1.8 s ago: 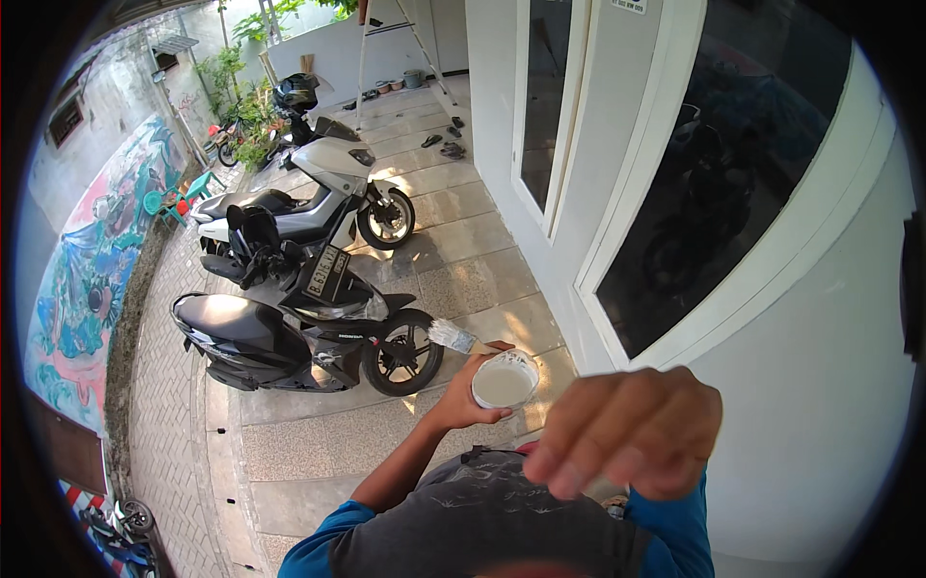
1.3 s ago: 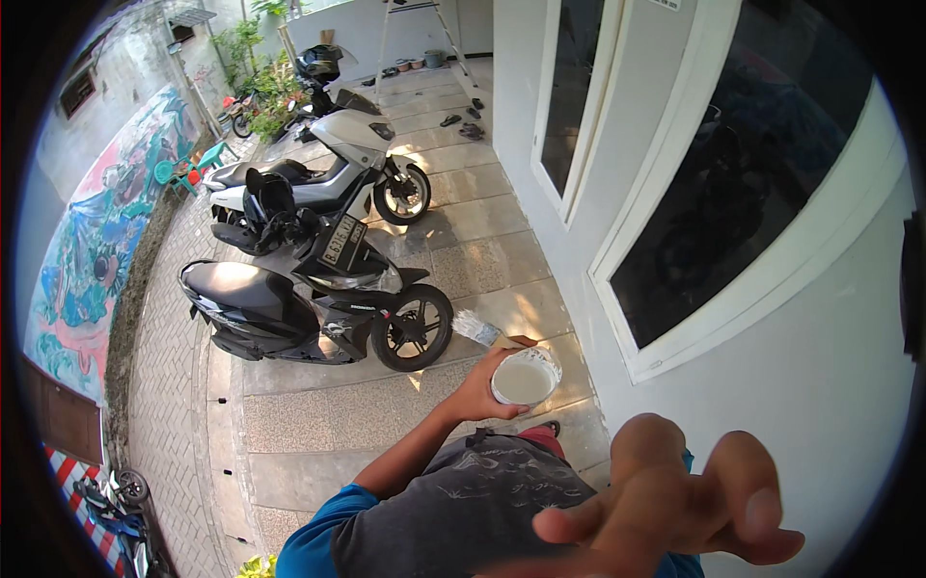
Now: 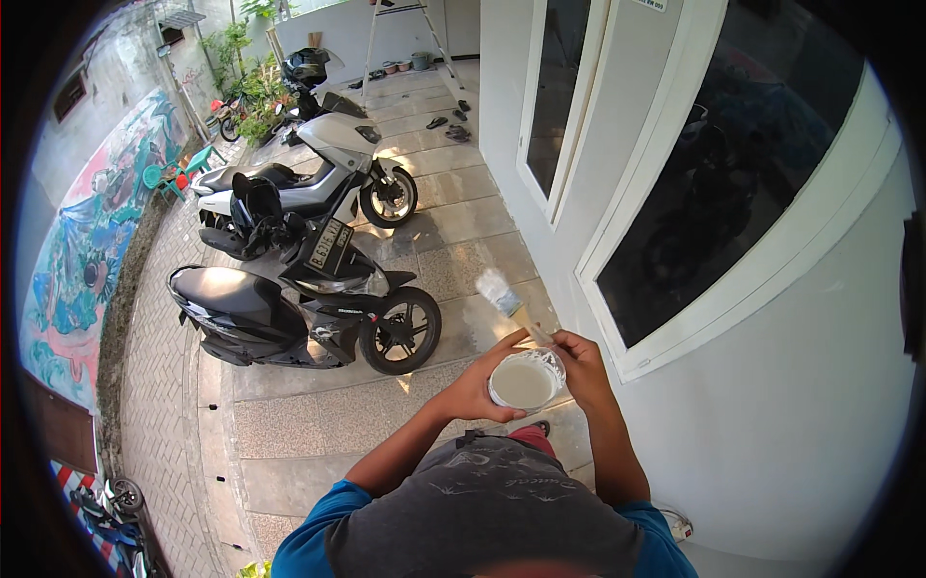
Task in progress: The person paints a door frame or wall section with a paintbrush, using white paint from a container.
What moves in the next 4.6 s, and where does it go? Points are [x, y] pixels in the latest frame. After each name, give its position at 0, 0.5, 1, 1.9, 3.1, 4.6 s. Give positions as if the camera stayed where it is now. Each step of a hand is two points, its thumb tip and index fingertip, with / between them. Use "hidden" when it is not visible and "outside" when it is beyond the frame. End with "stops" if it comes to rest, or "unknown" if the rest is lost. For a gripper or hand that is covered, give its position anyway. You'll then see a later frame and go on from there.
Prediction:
small plastic paint cup: [525, 381] [512, 365] [511, 351] [505, 351] [499, 350] [537, 351]
paintbrush with purple-tipped handle: [519, 314] [604, 294] [551, 335] [517, 340] [510, 349] [574, 343]
left hand: [522, 418]/[537, 355] [516, 403]/[510, 338] [520, 387]/[500, 315] [521, 385]/[497, 314] [520, 380]/[501, 319] [544, 381]/[528, 325]
right hand: [545, 350]/[541, 345] [657, 298]/[647, 290] [566, 336]/[567, 319] [517, 350]/[521, 333] [507, 360]/[507, 346] [586, 340]/[588, 330]

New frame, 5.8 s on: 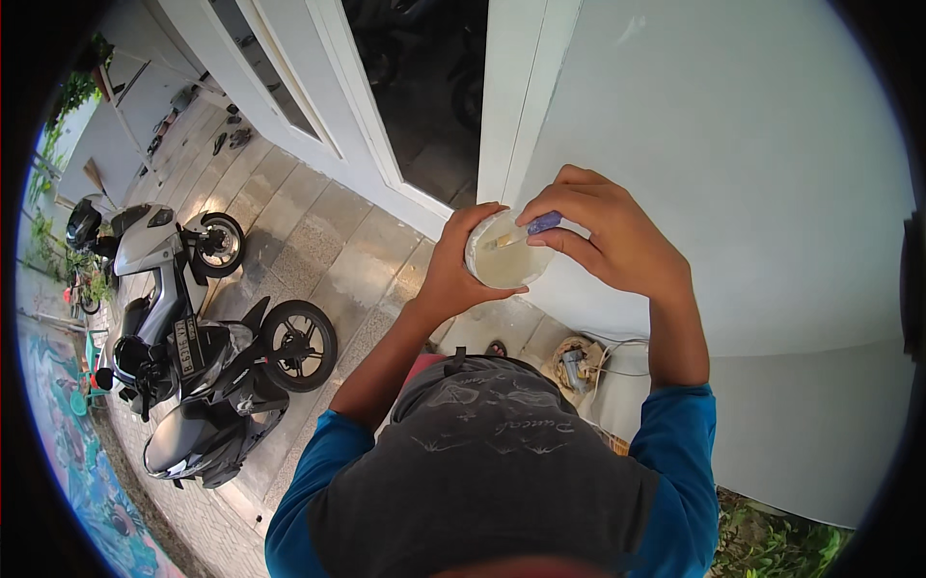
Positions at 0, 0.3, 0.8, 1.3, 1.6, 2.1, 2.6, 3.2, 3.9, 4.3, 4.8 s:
small plastic paint cup: [505, 251] [485, 252] [482, 240] [477, 238] [481, 234] [488, 227] [496, 221] [510, 220] [503, 206] [482, 184] [479, 173]
paintbrush with purple-tipped handle: [519, 234] [498, 255] [499, 221] [491, 230] [496, 220] [505, 212] [517, 205] [535, 208] [519, 188] [491, 165] [517, 159]
left hand: [521, 291]/[495, 205] [510, 295]/[481, 202] [501, 284]/[461, 195] [505, 276]/[462, 198] [506, 269]/[464, 196] [510, 262]/[470, 191] [517, 255]/[477, 186] [532, 254]/[492, 186] [521, 241]/[489, 171] [494, 222]/[474, 152] [485, 211]/[472, 139]
right hand: [535, 241]/[529, 223] [505, 265]/[501, 247] [511, 229]/[510, 214] [494, 233]/[495, 214] [493, 228]/[498, 209] [503, 218]/[505, 201] [514, 210]/[518, 195] [535, 209]/[537, 193] [519, 190]/[522, 174] [491, 166]/[496, 151] [546, 147]/[556, 144]

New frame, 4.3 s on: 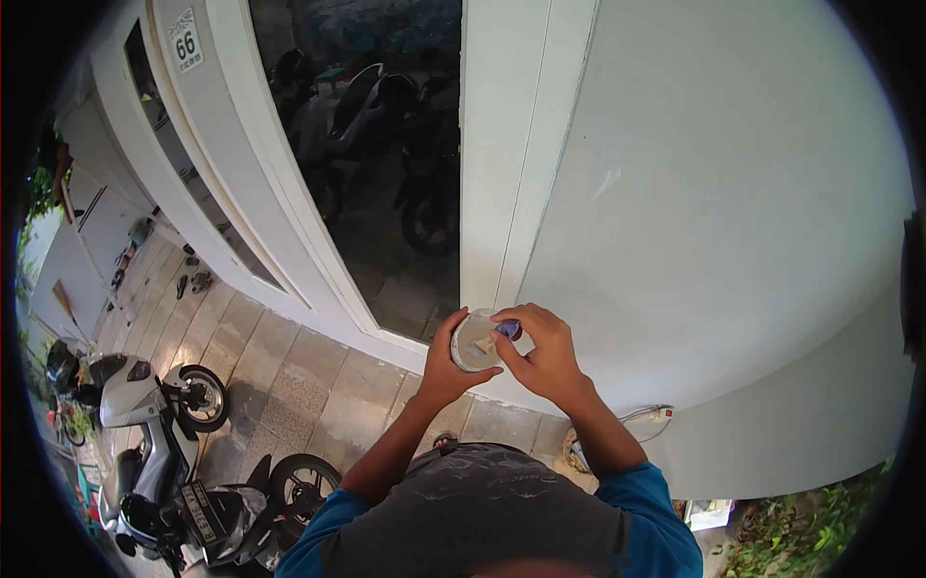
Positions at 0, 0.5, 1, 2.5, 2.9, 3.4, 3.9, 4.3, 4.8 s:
small plastic paint cup: [479, 341] [474, 332] [480, 341] [461, 344] stops
paintbrush with purple-tipped handle: [495, 337] [513, 320] [500, 336] [591, 146] [590, 123] [633, 51] [604, 90] [602, 76] outside
left hand: [499, 373]/[463, 311] [489, 367]/[459, 298] [493, 375]/[467, 309] [473, 376]/[450, 318] stops
right hand: [495, 338]/[497, 322] [539, 304]/[546, 296] [501, 334]/[518, 319] [594, 137]/[611, 144] [588, 129]/[602, 142] [627, 54]/[642, 63] [608, 78]/[626, 88] [599, 75]/[617, 83] outside

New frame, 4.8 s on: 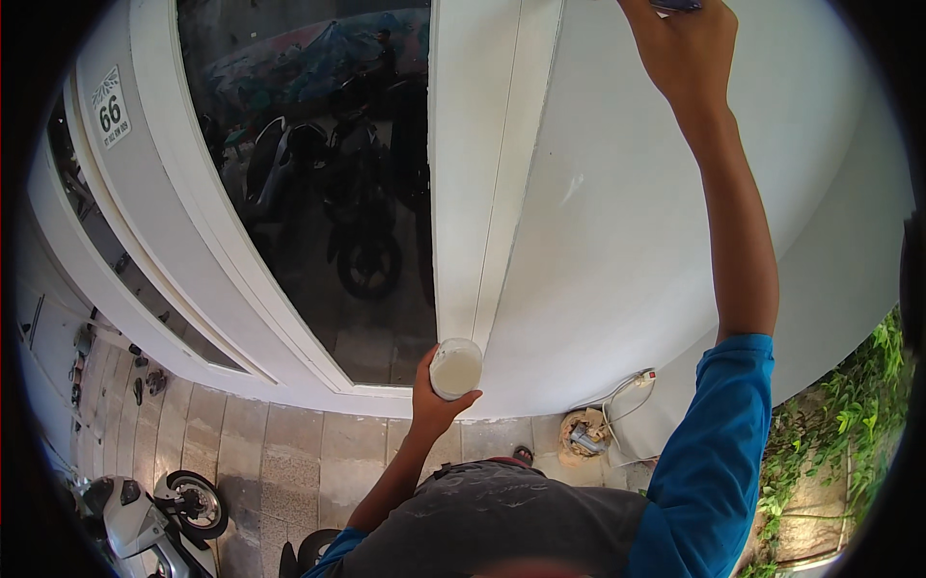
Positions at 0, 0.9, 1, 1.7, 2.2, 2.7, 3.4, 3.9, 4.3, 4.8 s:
paintbrush with purple-tipped handle: [668, 4] [584, 72] [571, 115] [527, 203] [640, 9] [569, 85] [561, 108] [515, 226] [522, 218] [530, 206]
right hand: outside/[632, 0] [579, 63]/[603, 77] [568, 107]/[592, 122] [545, 219]/[536, 215] [580, 8]/[584, 4] [568, 88]/[572, 82] [562, 110]/[566, 105] [536, 241]/[533, 239] outside [538, 204]/[537, 197]

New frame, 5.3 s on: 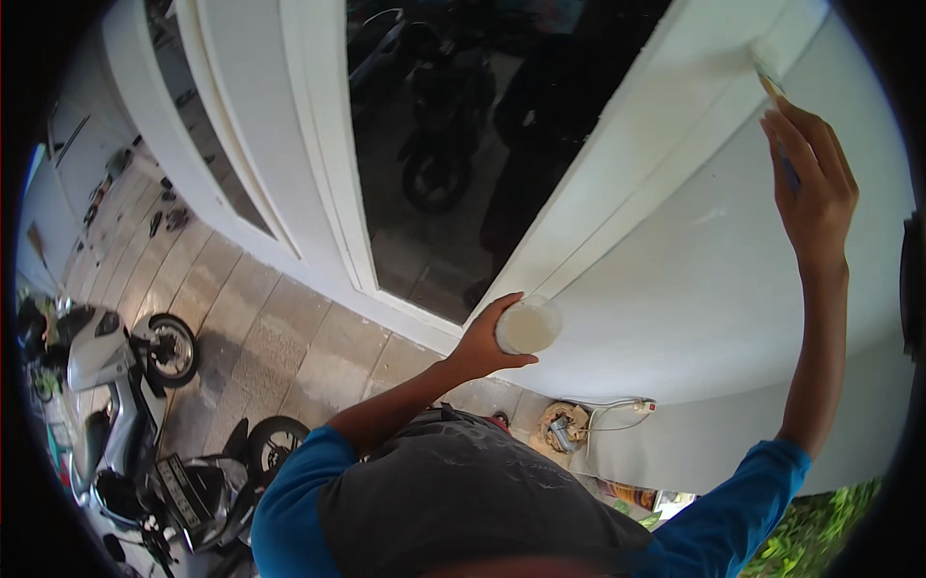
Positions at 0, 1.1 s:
small plastic paint cup: [528, 325] [640, 401]
left hand: [531, 360]/[514, 295] [627, 436]/[642, 370]

